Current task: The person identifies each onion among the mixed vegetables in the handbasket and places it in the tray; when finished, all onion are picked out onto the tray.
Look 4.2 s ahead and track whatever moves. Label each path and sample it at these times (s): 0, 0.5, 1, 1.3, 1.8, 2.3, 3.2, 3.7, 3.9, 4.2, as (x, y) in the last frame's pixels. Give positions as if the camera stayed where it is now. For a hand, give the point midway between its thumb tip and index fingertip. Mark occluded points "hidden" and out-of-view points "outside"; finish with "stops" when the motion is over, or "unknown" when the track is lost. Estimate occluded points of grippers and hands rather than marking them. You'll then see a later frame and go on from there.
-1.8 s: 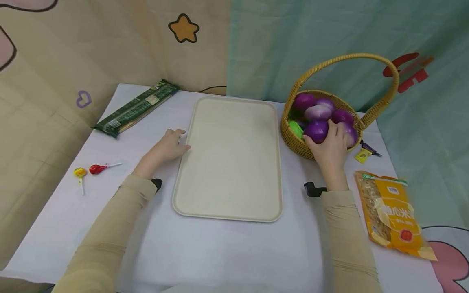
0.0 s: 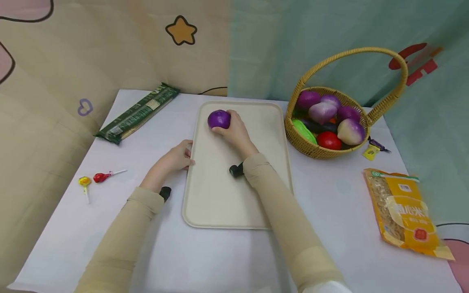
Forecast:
cream and purple onion: (351, 132) (351, 132) (351, 132) (349, 131) (350, 131) (350, 123) (248, 121) stops
right hand: (219, 119) (227, 118) (299, 114) (355, 120) (354, 127) (353, 121) (253, 117) (258, 117) (263, 116) (304, 108)

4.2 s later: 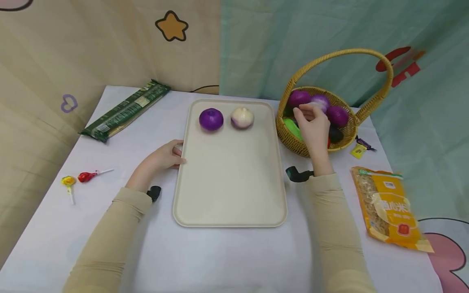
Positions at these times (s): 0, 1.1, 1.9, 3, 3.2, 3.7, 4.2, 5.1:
pale lilac onion: (314, 107) (315, 109) (221, 141) stops
magenta onion: (338, 116) (338, 116) (338, 116) (338, 116) (338, 116) (340, 114) (337, 113) (323, 108)
right hand: (295, 107) (316, 106) (221, 138) (250, 126) (284, 117) (337, 109) (336, 110) (325, 104)

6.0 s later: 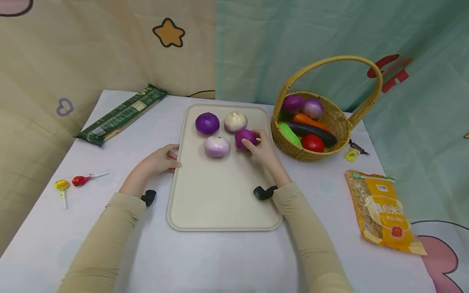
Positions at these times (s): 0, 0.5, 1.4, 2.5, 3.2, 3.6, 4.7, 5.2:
large violet onion: (313, 108) (313, 108) (313, 108) (313, 108) (318, 102) (317, 108) (214, 176) (211, 178)
right hand: (246, 134) (242, 136) (307, 89) (312, 107) (323, 99) (320, 105) (213, 177) (214, 176)

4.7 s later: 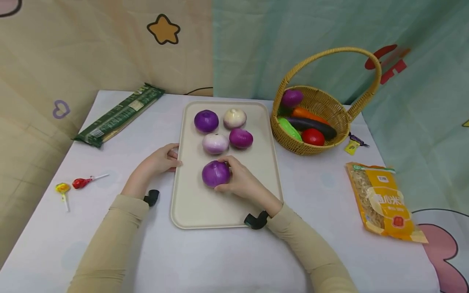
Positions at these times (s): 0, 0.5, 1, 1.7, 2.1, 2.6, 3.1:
reddish purple onion: (292, 98) (292, 98) (292, 98) (292, 98) (292, 98) (293, 98) (301, 93)
right hand: (214, 175) (215, 174) (240, 149) (307, 80) (297, 88) (295, 96) (305, 89)

